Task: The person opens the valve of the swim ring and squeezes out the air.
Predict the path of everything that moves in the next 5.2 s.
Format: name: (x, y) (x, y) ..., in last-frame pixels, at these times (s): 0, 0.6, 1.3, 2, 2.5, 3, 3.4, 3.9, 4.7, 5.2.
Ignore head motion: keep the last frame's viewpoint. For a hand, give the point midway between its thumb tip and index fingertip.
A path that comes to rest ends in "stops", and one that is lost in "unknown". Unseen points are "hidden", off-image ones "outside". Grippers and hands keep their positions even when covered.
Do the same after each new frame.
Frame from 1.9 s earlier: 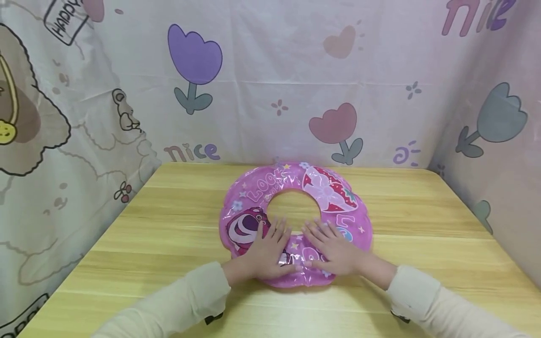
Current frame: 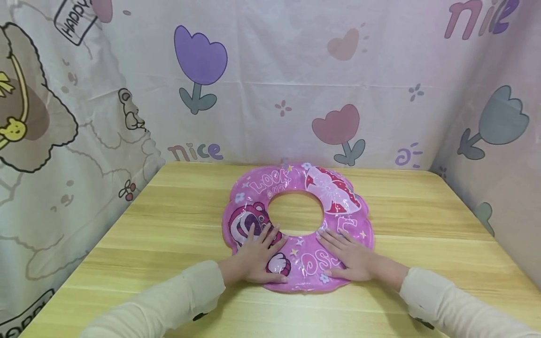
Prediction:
left hand: (282, 260) (281, 259) (262, 234) unknown
right hand: (318, 256) (318, 257) (324, 235) (323, 234) (323, 235) (324, 221) (322, 214) (321, 213) (304, 231) (297, 250)

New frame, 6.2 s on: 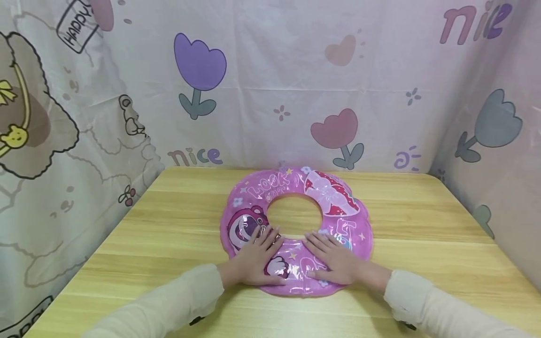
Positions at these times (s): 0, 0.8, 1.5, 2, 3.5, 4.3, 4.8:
left hand: (279, 261) (274, 256) (259, 238) (260, 235) unknown
right hand: (302, 258) (312, 253) (325, 240) (326, 238) (325, 224) (304, 241) (308, 249)

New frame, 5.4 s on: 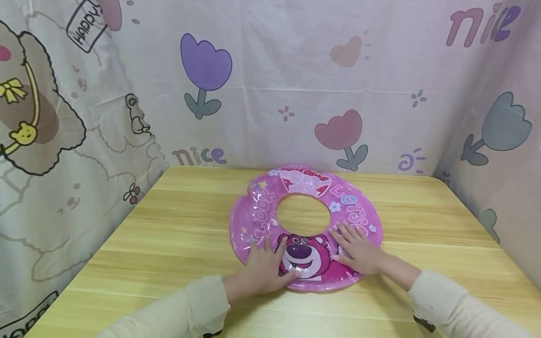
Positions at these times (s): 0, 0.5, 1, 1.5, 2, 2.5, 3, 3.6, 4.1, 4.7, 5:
left hand: (288, 259) (301, 275) (295, 265) (285, 258) unknown
right hand: (327, 245) (337, 238) (335, 235) (304, 254) unknown

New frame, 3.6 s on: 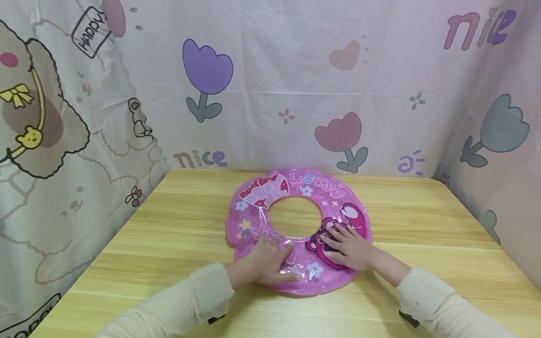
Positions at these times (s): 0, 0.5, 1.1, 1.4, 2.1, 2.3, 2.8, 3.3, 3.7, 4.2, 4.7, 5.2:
left hand: (292, 264) (304, 269) (330, 271) (314, 252) (258, 226) (259, 232) (261, 240) (261, 240) (265, 245) (279, 260) unknown
right hand: (320, 248) (323, 239) (329, 227) (331, 224) (323, 255) (322, 255) (321, 256) (321, 258) (314, 259) (299, 265) (298, 268) (286, 265)

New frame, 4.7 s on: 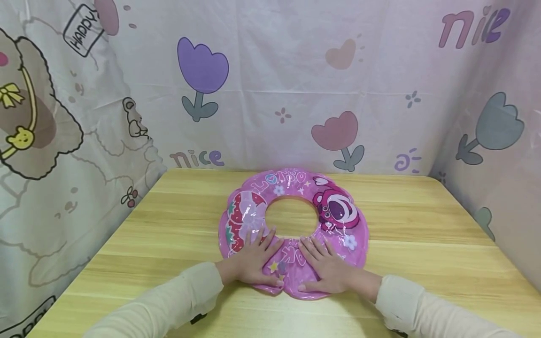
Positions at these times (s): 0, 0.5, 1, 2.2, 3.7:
right hand: (294, 267) (283, 264) (290, 263) (333, 229) (328, 230)

